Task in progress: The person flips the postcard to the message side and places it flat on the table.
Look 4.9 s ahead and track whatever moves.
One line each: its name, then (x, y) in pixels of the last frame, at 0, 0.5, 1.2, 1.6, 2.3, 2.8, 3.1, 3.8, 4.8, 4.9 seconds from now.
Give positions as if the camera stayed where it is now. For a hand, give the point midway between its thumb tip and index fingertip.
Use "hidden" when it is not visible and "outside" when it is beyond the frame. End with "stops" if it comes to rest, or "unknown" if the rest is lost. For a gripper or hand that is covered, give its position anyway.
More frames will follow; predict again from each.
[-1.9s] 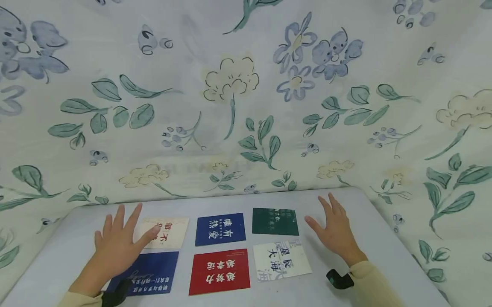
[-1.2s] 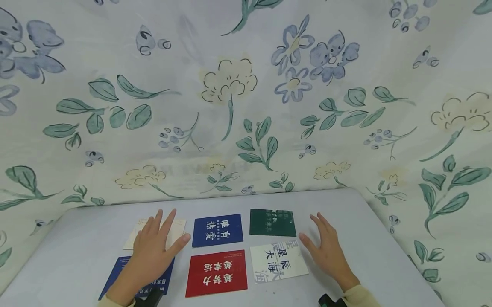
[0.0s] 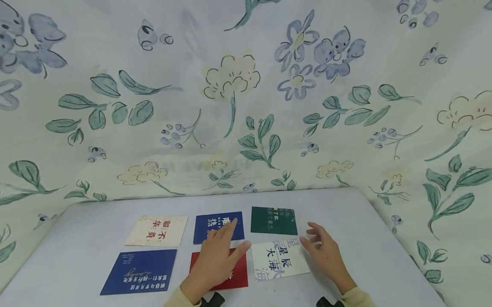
white postcard with blue characters: (280, 259) (280, 259) (280, 259) (279, 258) (279, 257) (277, 252) (276, 249) (277, 243) stops
left hand: (231, 229) (242, 240) (245, 246) (249, 253) (249, 250) (249, 247) (245, 244) (242, 241) stops
right hand: (291, 228) (290, 234) (287, 238) (285, 241) (288, 240) (289, 241) (290, 238) (289, 236) (293, 236) (293, 236)

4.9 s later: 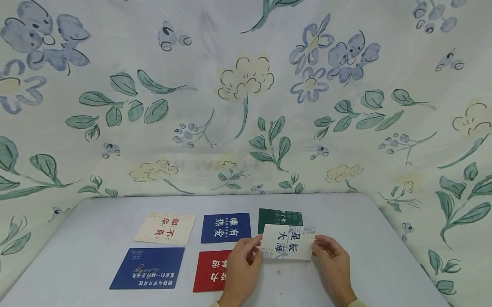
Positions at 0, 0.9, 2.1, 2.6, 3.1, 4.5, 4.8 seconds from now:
white postcard with blue characters: (287, 243) (290, 241) (292, 245) (292, 249) (290, 253) (289, 260) (289, 261)
left hand: (252, 240) (251, 241) (254, 243) (257, 249) (258, 256) (260, 271) (262, 273)
right hand: (301, 239) (307, 235) (306, 238) (307, 243) (306, 248) (304, 259) (303, 260)

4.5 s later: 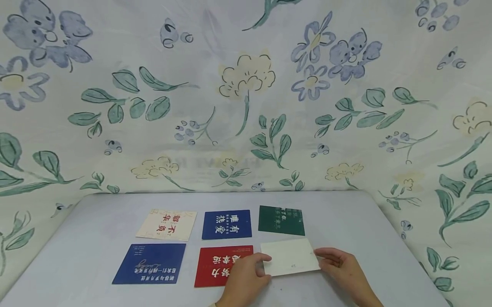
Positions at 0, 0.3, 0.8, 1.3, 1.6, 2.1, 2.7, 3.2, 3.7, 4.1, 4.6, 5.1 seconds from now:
left hand: (261, 267) (262, 269) (263, 273) (259, 269) (259, 267) (260, 254) (259, 241) (257, 226) (253, 215) (255, 212) (256, 215) (254, 218)
right hand: (304, 255) (303, 257) (302, 257) (304, 256) (303, 254) (296, 240) (294, 227) (294, 220) (292, 214) (292, 214) (291, 216) (290, 218)

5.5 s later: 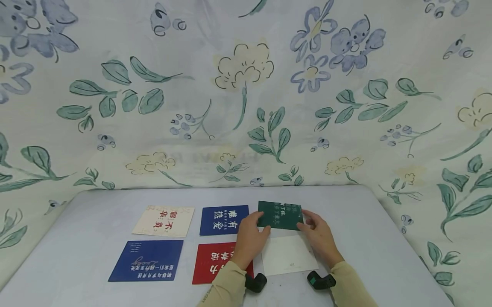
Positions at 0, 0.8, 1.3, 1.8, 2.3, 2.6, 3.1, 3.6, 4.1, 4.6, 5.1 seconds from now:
dark green postcard: (281, 216) (281, 215) (283, 213) (282, 210) (282, 207) stops
left hand: (254, 216) (254, 217) (253, 214) (252, 212) (251, 210) (251, 210) stops

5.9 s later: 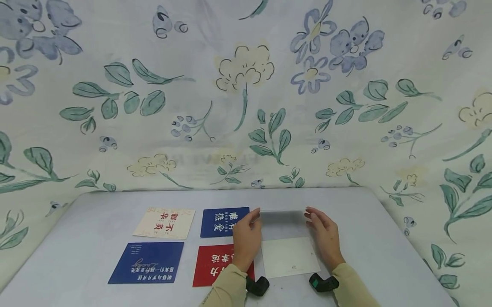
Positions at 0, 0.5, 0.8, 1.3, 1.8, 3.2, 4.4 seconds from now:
dark green postcard: (284, 211) (284, 213) (284, 215) (283, 215) (281, 218) (279, 220) (278, 221)
left hand: (247, 212) (247, 211) (248, 212) (250, 214) (250, 216) (251, 220) (253, 222)
right hand: (296, 209) (297, 209) (297, 209) (296, 214) (293, 217) (290, 220) (289, 221)

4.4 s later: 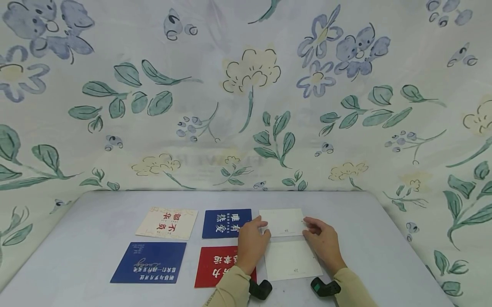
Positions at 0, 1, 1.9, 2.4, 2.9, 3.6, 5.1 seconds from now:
left hand: (256, 223) (248, 210) (218, 205) (206, 206) (205, 210) (206, 214) (206, 219)
right hand: (291, 223) (292, 217) (264, 211) (248, 210) (240, 212) stops

